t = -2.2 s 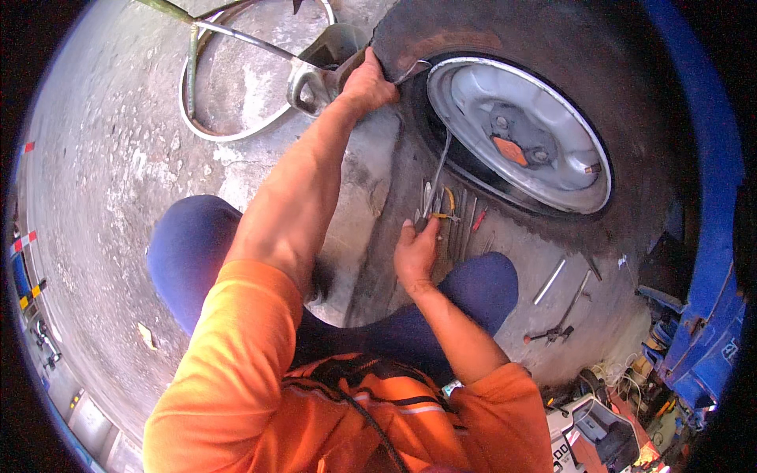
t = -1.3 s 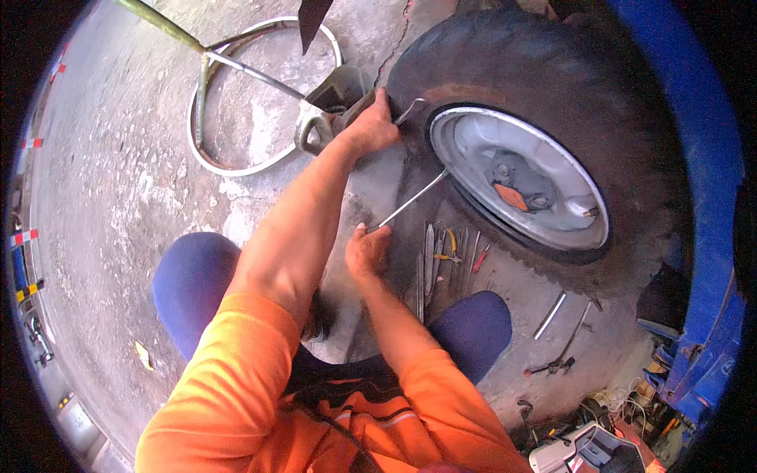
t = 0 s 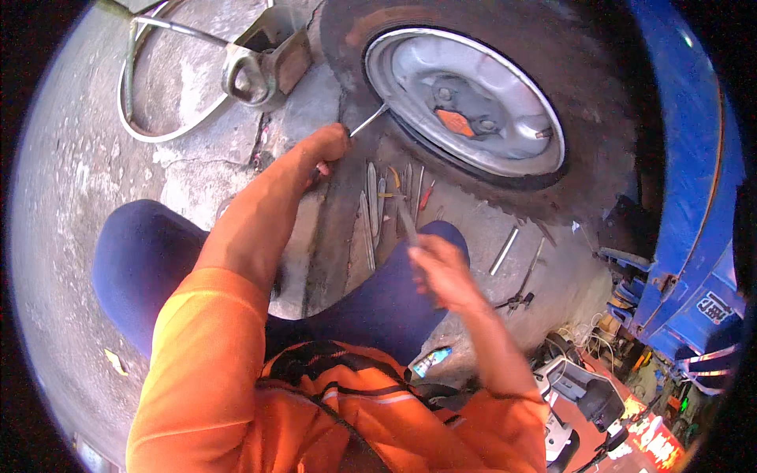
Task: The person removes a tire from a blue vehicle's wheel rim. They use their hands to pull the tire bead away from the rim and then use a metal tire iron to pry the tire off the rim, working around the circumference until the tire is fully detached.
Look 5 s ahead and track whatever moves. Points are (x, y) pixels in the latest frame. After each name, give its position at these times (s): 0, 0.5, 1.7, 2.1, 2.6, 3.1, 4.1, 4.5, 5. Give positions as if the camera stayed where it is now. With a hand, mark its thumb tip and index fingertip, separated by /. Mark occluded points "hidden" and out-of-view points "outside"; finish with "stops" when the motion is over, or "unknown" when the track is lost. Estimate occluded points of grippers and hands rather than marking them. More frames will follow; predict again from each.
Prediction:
tire iron with red and black handle: (409, 227) (487, 200) (471, 167) (467, 166) (427, 185) (410, 190) (388, 186) (369, 178) (356, 160)
tire iron with red and black handle: (352, 132) (343, 131) (323, 108) (324, 103) (325, 95) (321, 92) (320, 90) (321, 89) (315, 88)
left hand: (351, 144)/(340, 151) (352, 135)/(342, 135) (319, 109)/(304, 117) (323, 105)/(309, 114) (328, 102)/(315, 115) (326, 98)/(309, 110) (325, 93)/(311, 103) (324, 94)/(308, 105) (325, 90)/(310, 95)
right hand: (410, 251)/(410, 238) (511, 230)/(510, 215) (492, 188)/(492, 178) (483, 188)/(487, 169) (415, 212)/(423, 205) (389, 215)/(407, 207) (371, 215)/(383, 208) (345, 205)/(363, 199) (330, 189)/(348, 192)

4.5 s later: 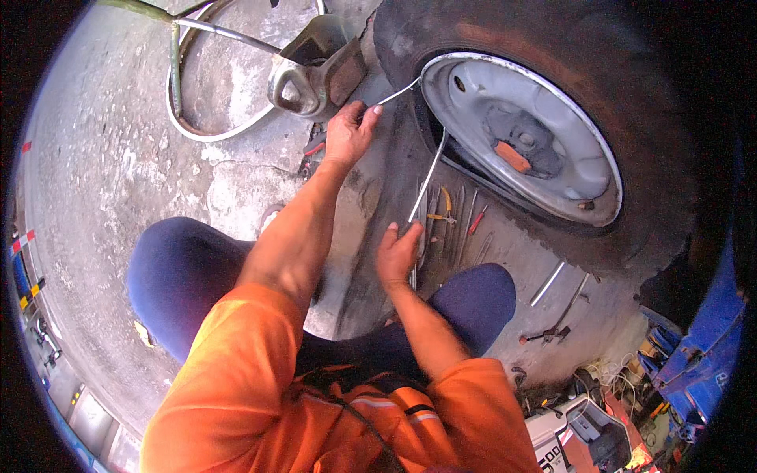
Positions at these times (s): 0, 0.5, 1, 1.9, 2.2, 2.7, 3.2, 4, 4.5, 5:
tire iron with red and black handle: (420, 199) (409, 177) (404, 156) (413, 165) (422, 163) (427, 163) (403, 108) (419, 219) stops
tire iron with red and black handle: (374, 108) (369, 104) (408, 168) stops
flat steel tire lever: (422, 215) (422, 215) (422, 215) hidden hidden (635, 250) (565, 238) (586, 264) stops
left hand: (379, 109)/(363, 118) (380, 104)/(365, 108) (393, 165)/(385, 157) (409, 184)/(404, 171) (418, 181)/(413, 169) (424, 176)/(421, 164) (412, 145)/(389, 122) (425, 28)/outside (537, 78)/(596, 21) (570, 75)/(629, 10)
right hand: (392, 223)/(412, 219) (381, 204)/(398, 208) (349, 194)/(362, 185) (414, 209)/(422, 194) (484, 210)/(494, 206) (653, 256)/(676, 251) (587, 244)/(585, 250) (590, 234)/(632, 230) (613, 173)/(670, 155) (627, 160)/(698, 177)

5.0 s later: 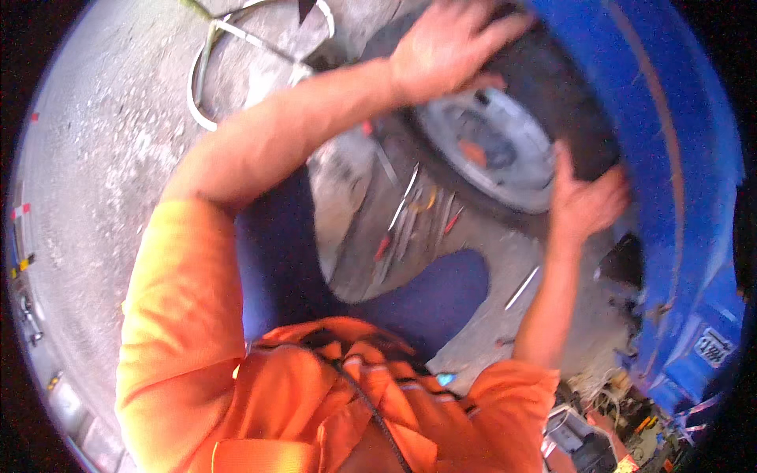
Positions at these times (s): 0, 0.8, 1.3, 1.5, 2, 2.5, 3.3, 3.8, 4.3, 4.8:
tire iron with red and black handle: (397, 213) (397, 213) (397, 213) (397, 213) (397, 219) (492, 239) (483, 192) (450, 225) (447, 233) (464, 232)
left hand: (497, 81)/(530, 25) (468, 68)/(481, 2) unknown
right hand: (558, 144)/(627, 149) (465, 280)/(464, 277) (447, 227)/(450, 226) (422, 238)/(425, 240) (372, 240)/(390, 234) (507, 268)/(515, 255) (509, 215)/(521, 221) (434, 254)/(453, 253) (420, 266)/(439, 258) (439, 259)/(456, 255)

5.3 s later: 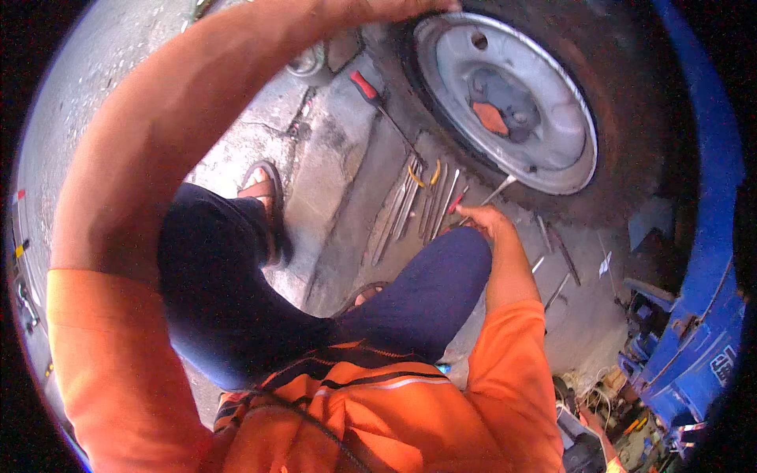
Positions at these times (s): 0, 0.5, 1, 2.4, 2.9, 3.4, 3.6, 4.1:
tire iron with red and black handle: (386, 115) (386, 115) (386, 115) (493, 159) (503, 151) (442, 155) (421, 154) (407, 145)
black tire on silver rim: (504, 103) (513, 112) (501, 100) (517, 112) stops
right hand: (462, 216)/(465, 225) (470, 190)/(470, 199) (452, 191)/(460, 190) (498, 198)/(491, 181) (511, 173)/(498, 160) (412, 188)/(419, 190) (395, 187)/(404, 186) (378, 180)/(387, 181)

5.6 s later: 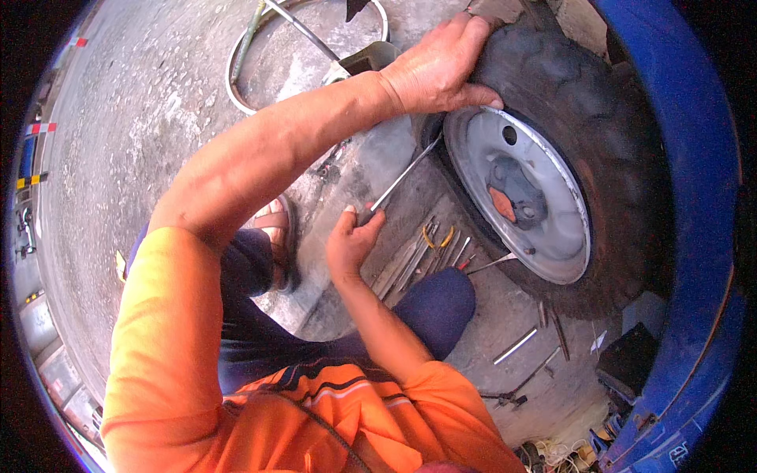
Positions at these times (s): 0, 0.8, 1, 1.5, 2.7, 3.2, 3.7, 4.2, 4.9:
tire iron with red and black handle: (386, 194) (415, 199) (421, 200) (419, 187) (498, 225) (500, 229) (457, 234) (410, 229) (398, 213)
left hand: (497, 102)/(498, 31) (438, 111)/(400, 60) (445, 109)/(409, 59) (445, 105)/(412, 55) (443, 108)/(410, 56) (439, 104)/(415, 60) (442, 109)/(409, 59) (444, 115)/(418, 60) (449, 105)/(425, 49)
right hand: (354, 210)/(370, 206) (336, 180)/(348, 180) (399, 232)/(413, 221) (432, 235)/(447, 215) (514, 275)/(525, 260) (521, 268)/(523, 241) (436, 268)/(446, 268) (377, 244)/(391, 245) (368, 224)/(383, 227)

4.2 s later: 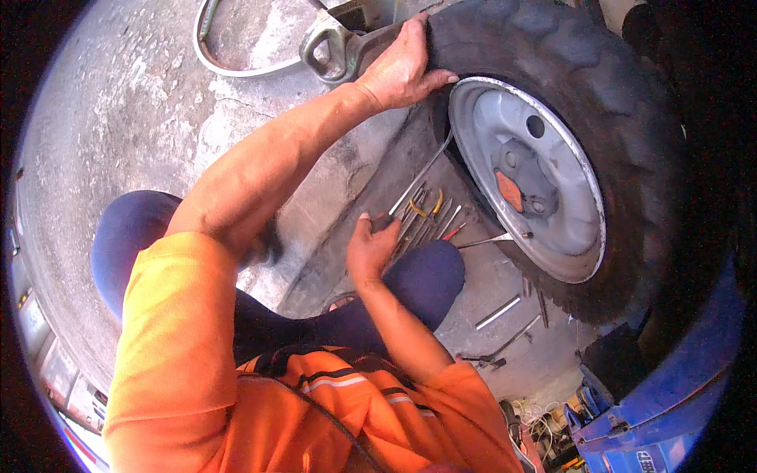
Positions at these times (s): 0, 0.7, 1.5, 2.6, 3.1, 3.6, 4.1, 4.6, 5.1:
tire iron with red and black handle: (401, 199) (387, 179) (388, 163) (367, 123) (415, 96) (403, 151) (371, 128) (368, 125) (486, 176)
black tire on silver rim: (526, 179) (528, 178) (530, 190) (526, 177) (533, 189) (532, 198) (532, 199) (526, 191) (529, 194)
left hand: (452, 80)/(426, 15) (460, 71)/(439, 4) (499, 61)/outside (458, 77)/(455, 5) (533, 87)/(583, 14) (549, 87)/(588, 21) (543, 85)/outside (541, 87)/outside (546, 90)/outside
right hand: (365, 215)/(380, 215) (354, 192)/(371, 194) (349, 185)/(359, 184) (310, 116)/(310, 130) (309, 113)/(306, 117) (355, 186)/(364, 188) (306, 146)/(315, 149) (313, 145)/(321, 145) (486, 236)/(495, 225)

